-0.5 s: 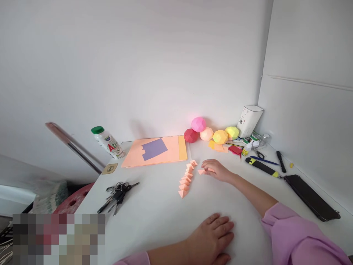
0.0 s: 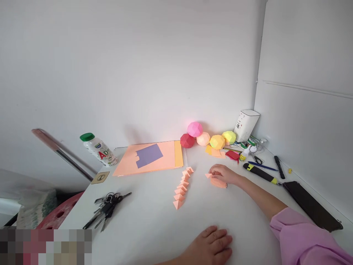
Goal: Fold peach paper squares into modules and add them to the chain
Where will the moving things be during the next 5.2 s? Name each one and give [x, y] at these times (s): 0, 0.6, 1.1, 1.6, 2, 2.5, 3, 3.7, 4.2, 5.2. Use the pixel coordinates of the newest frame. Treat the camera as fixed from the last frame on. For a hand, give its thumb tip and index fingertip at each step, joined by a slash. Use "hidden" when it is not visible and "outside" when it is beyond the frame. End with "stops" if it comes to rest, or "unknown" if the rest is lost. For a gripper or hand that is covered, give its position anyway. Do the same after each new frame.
folded peach paper module: [209, 176] [199, 170] stops
left hand: outside/[230, 252] [223, 264]/[230, 252] outside/[231, 253] outside/[235, 258] outside/[236, 260] outside/[230, 254] outside/[230, 254] outside/[233, 257] outside/[234, 257] unknown
right hand: [211, 175]/[213, 177] [204, 171]/[204, 170] [205, 170]/[204, 170] [215, 186]/[212, 179] stops

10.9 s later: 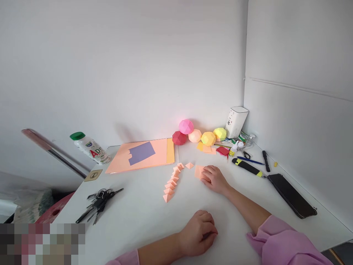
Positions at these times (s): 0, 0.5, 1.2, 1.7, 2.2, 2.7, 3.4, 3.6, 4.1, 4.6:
peach paper square: [200, 172] [200, 174] [199, 174] [204, 173] [204, 174] [205, 172] [207, 177] [195, 193] [198, 195] [198, 193]
left hand: [214, 236]/[218, 238] [214, 236]/[218, 238] [213, 236]/[217, 238] [212, 233]/[216, 237] [212, 231]/[217, 236] [213, 228]/[216, 232] [191, 188]/[200, 189] [193, 190]/[195, 195] [196, 193]/[200, 195] [200, 198]/[204, 196]
right hand: [203, 179]/[202, 176] [203, 179]/[202, 177] [203, 180]/[196, 176] [204, 179]/[202, 177] [206, 176]/[204, 179] [207, 175]/[205, 179] [207, 177]/[203, 179] [201, 195]/[196, 198] [200, 203]/[197, 200] [200, 194]/[201, 198]

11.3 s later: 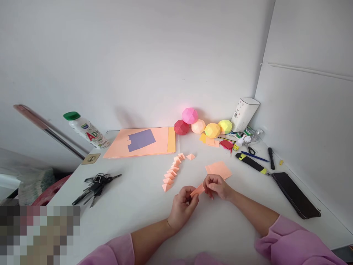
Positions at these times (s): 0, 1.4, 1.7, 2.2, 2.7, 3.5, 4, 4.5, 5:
peach paper square: [198, 191] [204, 181] [200, 187] [203, 191] [198, 187] [200, 185] [201, 188] [200, 187] [200, 190]
left hand: [198, 194]/[196, 194] [197, 193]/[195, 196] [199, 192]/[195, 197] [199, 197]/[196, 201] [198, 191]/[202, 195] [192, 186]/[194, 190] [194, 187]/[196, 189] [197, 189]/[196, 187] [198, 189]/[199, 188]
right hand: [207, 188]/[208, 188] [206, 185]/[206, 187] [203, 192]/[202, 193] [205, 198]/[208, 196] [207, 188]/[208, 188] [203, 189]/[202, 192] [201, 188]/[197, 188] [202, 188]/[197, 185] [203, 188]/[197, 188]

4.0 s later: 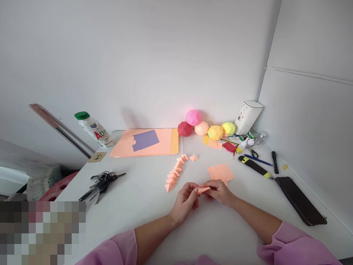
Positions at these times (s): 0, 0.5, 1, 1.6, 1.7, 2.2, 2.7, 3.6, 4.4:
left hand: [197, 188]/[198, 190] [199, 190]/[198, 189] [200, 190]/[202, 189] [201, 190]/[196, 199] [200, 189]/[197, 199] [197, 184]/[195, 194] [198, 186]/[198, 194] [201, 189]/[201, 193] [201, 190]/[202, 194]
right hand: [204, 190]/[200, 189] [204, 189]/[199, 186] [205, 190]/[199, 190] [204, 188]/[209, 195] [205, 187]/[210, 194] [204, 198]/[202, 193] [203, 193]/[201, 192] [204, 189]/[204, 178] [203, 189]/[204, 191]

